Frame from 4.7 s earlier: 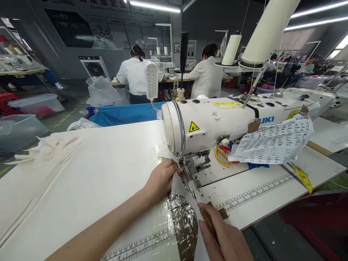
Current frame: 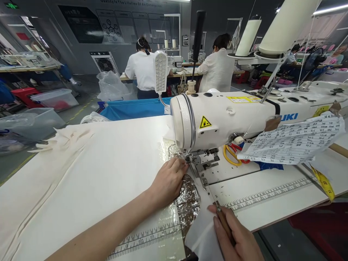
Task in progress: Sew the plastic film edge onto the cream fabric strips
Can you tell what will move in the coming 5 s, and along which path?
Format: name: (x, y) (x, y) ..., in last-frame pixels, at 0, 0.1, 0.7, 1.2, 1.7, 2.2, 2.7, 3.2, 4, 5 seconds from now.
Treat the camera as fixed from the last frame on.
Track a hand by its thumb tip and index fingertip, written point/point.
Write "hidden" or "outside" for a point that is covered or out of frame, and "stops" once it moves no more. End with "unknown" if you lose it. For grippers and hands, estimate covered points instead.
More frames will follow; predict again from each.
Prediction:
wooden-handled metal awl: (219, 211) (217, 209) (207, 194) (183, 213) (201, 186) (198, 181) (198, 182) (198, 181) (196, 180) (206, 214)
sheer cream fabric strip: (202, 221) (201, 221) (195, 211) (182, 219) (187, 196) (186, 192) (187, 193) (187, 192) (187, 195) (194, 213)
left hand: (180, 173)/(190, 166) (180, 173)/(190, 167) (183, 175)/(189, 168) (185, 173)/(187, 174) (181, 165)/(186, 169) (182, 165)/(185, 170) (184, 167)/(186, 169) (183, 166)/(185, 168) (183, 167)/(186, 167) (184, 174)/(194, 174)
right hand: (213, 217)/(208, 204) (213, 214)/(206, 203) (206, 199)/(199, 194) (194, 223)/(182, 207) (208, 196)/(200, 183) (205, 193)/(198, 182) (204, 193)/(198, 180) (205, 194)/(199, 181) (203, 193)/(198, 179) (211, 221)/(204, 206)

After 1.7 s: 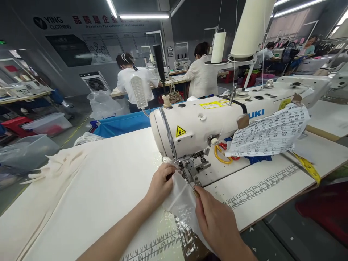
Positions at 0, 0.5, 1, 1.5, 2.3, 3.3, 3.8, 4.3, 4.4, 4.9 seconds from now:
wooden-handled metal awl: (194, 190) (191, 185) (191, 186) (191, 185) (190, 185) (202, 216) (206, 224) (210, 231) (209, 230) (203, 216)
sheer cream fabric strip: (182, 202) (181, 198) (182, 199) (182, 197) (182, 201) (190, 218) (194, 224) (195, 224) (195, 222) (195, 218)
left hand: (174, 172)/(180, 175) (175, 172)/(179, 176) (177, 173)/(180, 175) (176, 172)/(179, 175) (176, 173)/(180, 173) (177, 181)/(188, 179) (180, 192)/(190, 179) (182, 192)/(186, 176) (183, 193)/(186, 175) (185, 196)/(188, 177)
right hand: (201, 199)/(194, 187) (198, 196)/(192, 186) (198, 196)/(192, 184) (199, 197)/(192, 185) (198, 197)/(192, 183) (207, 223)/(199, 209) unknown

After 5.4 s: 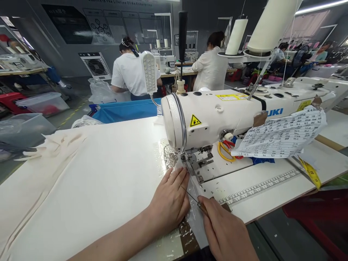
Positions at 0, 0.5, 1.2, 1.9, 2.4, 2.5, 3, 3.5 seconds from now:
wooden-handled metal awl: (200, 205) (194, 193) (204, 204) (220, 200) (220, 199) (219, 198) (214, 198) (191, 194)
sheer cream fabric strip: (194, 204) (188, 195) (191, 196) (177, 164) (173, 160) (172, 160) (170, 154) (168, 151)
left hand: (189, 193)/(191, 174) (183, 181)/(186, 166) (189, 188)/(190, 173) (190, 194)/(191, 176) (190, 194)/(192, 176) (191, 194)/(192, 176) (189, 188)/(189, 170) (183, 179)/(186, 170)
right hand: (208, 213)/(197, 198) (202, 200)/(192, 189) (208, 213)/(199, 198) (216, 205)/(210, 199) (215, 205)/(210, 197) (214, 205)/(210, 196) (213, 203)/(208, 191) (191, 195)/(185, 187)

